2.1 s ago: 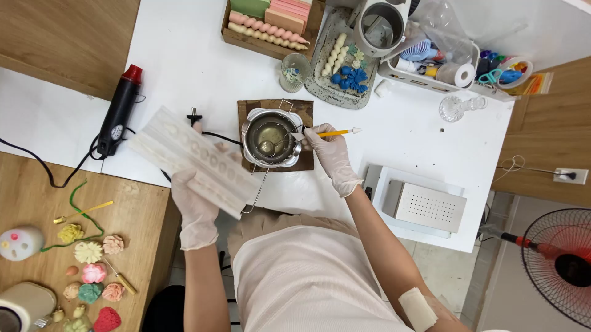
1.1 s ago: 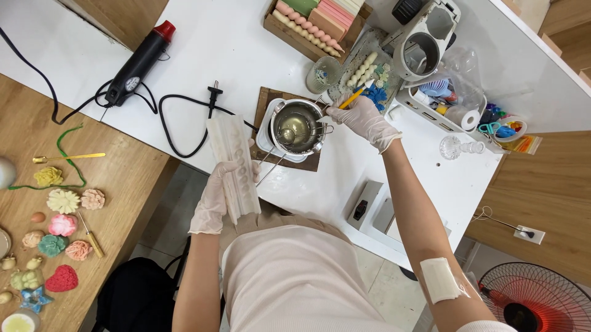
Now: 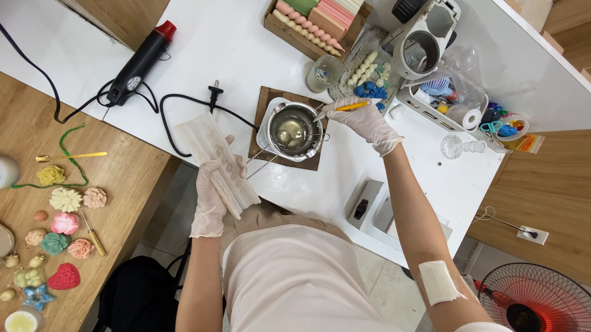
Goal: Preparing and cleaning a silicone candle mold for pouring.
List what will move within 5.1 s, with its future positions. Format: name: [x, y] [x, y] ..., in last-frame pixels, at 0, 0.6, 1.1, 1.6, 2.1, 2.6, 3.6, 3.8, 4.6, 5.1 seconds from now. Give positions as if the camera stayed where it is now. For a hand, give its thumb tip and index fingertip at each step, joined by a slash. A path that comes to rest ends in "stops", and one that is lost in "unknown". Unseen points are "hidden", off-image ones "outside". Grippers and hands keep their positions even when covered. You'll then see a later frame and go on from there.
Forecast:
translucent white silicone candle mold: [218, 164] [216, 165] [217, 167] [217, 166] [217, 166] [217, 167] [218, 169] [218, 169] [206, 170] [232, 142]
yellow-handled scraper tool: [347, 108] [353, 111] [348, 112] [343, 107] [350, 104] [342, 104] [349, 100] [342, 100] [365, 99] [386, 115]
left hand: [221, 160]/[230, 138] [220, 161]/[229, 138] [218, 161]/[229, 141] [218, 162]/[230, 140] [220, 161]/[231, 140] [222, 162]/[233, 141] [220, 164]/[231, 141] [221, 164]/[231, 142] [206, 169]/[211, 141] [196, 129]/[251, 112]
right hand: [330, 117]/[328, 112] [335, 121]/[333, 113] [329, 119]/[326, 111] [323, 116]/[320, 112] [331, 112]/[327, 106] [325, 117]/[327, 117] [332, 112]/[337, 111] [325, 112]/[330, 116] [344, 110]/[350, 107] [373, 113]/[366, 112]

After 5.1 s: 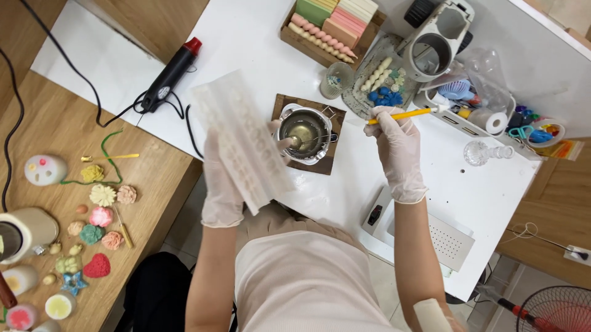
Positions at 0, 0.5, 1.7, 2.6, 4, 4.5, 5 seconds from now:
translucent white silicone candle mold: [242, 141] [296, 139] [292, 146] [276, 147] [265, 162] [270, 170] [273, 175]
yellow-handled scraper tool: [397, 116] [399, 152] [379, 146] [306, 152] [326, 137] [316, 158] [324, 156]
left hand: [207, 128]/[261, 114] [262, 110]/[320, 106] [267, 112]/[317, 113] [260, 123]/[294, 122] [244, 127]/[285, 128] [253, 132]/[288, 142] [259, 140]/[292, 149]
right hand: [383, 114]/[377, 113] [383, 145]/[373, 139] [359, 132]/[354, 126] [291, 134]/[294, 126] [304, 126]/[305, 119] [299, 151]/[300, 145] [307, 148]/[307, 144]

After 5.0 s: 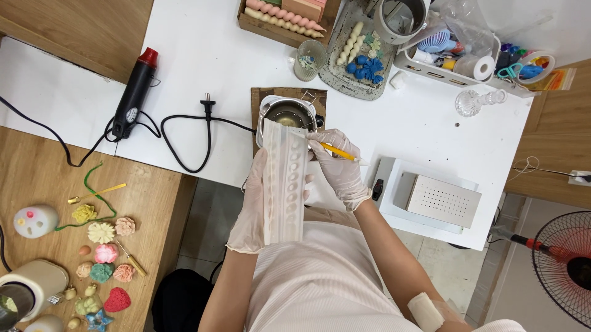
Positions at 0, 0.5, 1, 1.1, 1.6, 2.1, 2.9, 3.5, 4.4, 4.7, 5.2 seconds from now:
translucent white silicone candle mold: [284, 182] [282, 182] [275, 172] [270, 171] [220, 176] [245, 182] [240, 192] [236, 195] [238, 196] stops
yellow-handled scraper tool: [331, 148] [328, 141] [335, 136] [335, 140] [354, 115] [310, 78] [314, 79] [322, 79] [329, 74] stops
left hand: [260, 149]/[297, 148] [259, 150]/[293, 147] [248, 139]/[285, 135] [243, 139]/[283, 131] [197, 151]/[234, 142] [237, 157]/[255, 162] [236, 166]/[258, 168] [233, 167]/[255, 166] [232, 168]/[253, 168] stops
right hand: [311, 144]/[310, 139] [308, 135]/[307, 130] [313, 132]/[310, 128] [312, 136]/[311, 129] [335, 116]/[328, 112] [294, 94]/[297, 97] [300, 96]/[302, 96] [310, 93]/[309, 93] [313, 91]/[318, 91] [322, 88]/[327, 89] [315, 83]/[319, 88]

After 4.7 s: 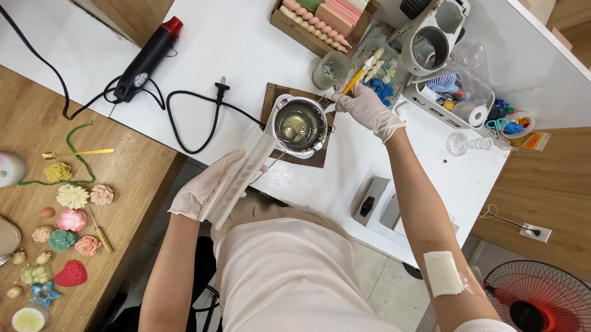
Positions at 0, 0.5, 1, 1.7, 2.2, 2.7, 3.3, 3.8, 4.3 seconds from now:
translucent white silicone candle mold: [239, 177] [240, 178] [242, 178] [244, 179] [240, 178] [238, 179] [232, 182] [221, 185] [241, 183]
yellow-handled scraper tool: [350, 86] [348, 82] [331, 80] [338, 77] [321, 78] [328, 66] [348, 78] [360, 93] [356, 101]
left hand: [242, 150]/[258, 159] [241, 150]/[255, 157] [245, 153]/[257, 159] [241, 160]/[254, 158] [239, 156]/[255, 157] [241, 160]/[259, 156] [228, 156]/[244, 164] [213, 154]/[238, 155] [236, 153]/[259, 156]
right hand: [334, 95]/[337, 97] [330, 87]/[332, 94] [309, 85]/[317, 91] [317, 75]/[322, 85] [301, 86]/[306, 91] [308, 68]/[310, 74] [336, 71]/[332, 76] [350, 84]/[344, 91] [345, 91]/[336, 99]

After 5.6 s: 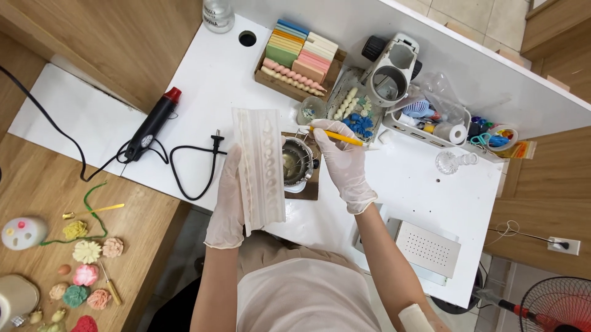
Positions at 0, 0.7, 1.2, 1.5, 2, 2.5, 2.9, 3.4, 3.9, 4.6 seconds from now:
translucent white silicone candle mold: [260, 169] [279, 175] [278, 175] [281, 178] [286, 177] [287, 175] [289, 170] [289, 167] stops
yellow-handled scraper tool: [335, 136] [339, 145] [325, 155] [321, 157] [319, 161] [317, 162] [318, 162] [318, 162] [316, 166] [312, 170]
left hand: [237, 145]/[268, 139] [259, 157]/[288, 152] [258, 155]/[286, 152] [263, 156]/[289, 153] [269, 152]/[297, 159] [269, 149]/[295, 151] [273, 144]/[297, 145] [279, 141]/[297, 142] [280, 138]/[297, 139] [281, 135]/[293, 138]
right hand: [318, 134]/[316, 125] [314, 133]/[315, 125] [304, 151]/[305, 141] [305, 158]/[305, 149] [307, 164]/[305, 157] [302, 169]/[307, 164] [304, 168]/[308, 166] [302, 167]/[303, 166] [301, 172]/[302, 172] [298, 177]/[300, 176]

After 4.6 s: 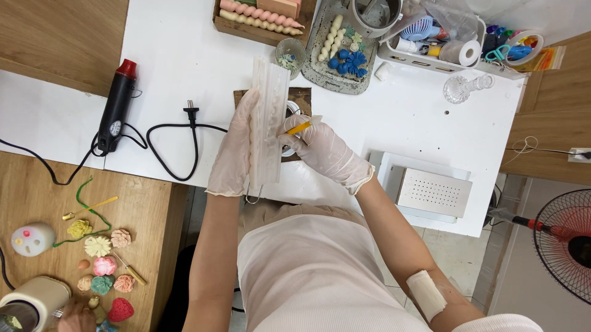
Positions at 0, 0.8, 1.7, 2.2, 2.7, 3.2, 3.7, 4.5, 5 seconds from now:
translucent white silicone candle mold: [269, 124] [265, 95] [253, 78] [257, 79] [257, 81] [256, 78] [240, 74] [239, 188] [243, 192]
yellow-handled scraper tool: [298, 128] [295, 123] [294, 130] [278, 136] [271, 125] [267, 123] [303, 131] [325, 96] [328, 94]
left hand: [253, 91]/[270, 91] [245, 67]/[272, 70] [230, 53]/[261, 45] [240, 58]/[262, 55] [236, 57]/[269, 56] [235, 56]/[265, 51] [207, 54]/[242, 37] [213, 168]/[252, 159] [217, 174]/[248, 161]
right hand: [283, 139]/[285, 137] [279, 135]/[282, 129] [282, 137]/[282, 131] [278, 140]/[271, 134] [270, 133]/[270, 122] [264, 135]/[265, 128] [292, 139]/[293, 132] [309, 96]/[307, 98] [311, 97]/[311, 98]

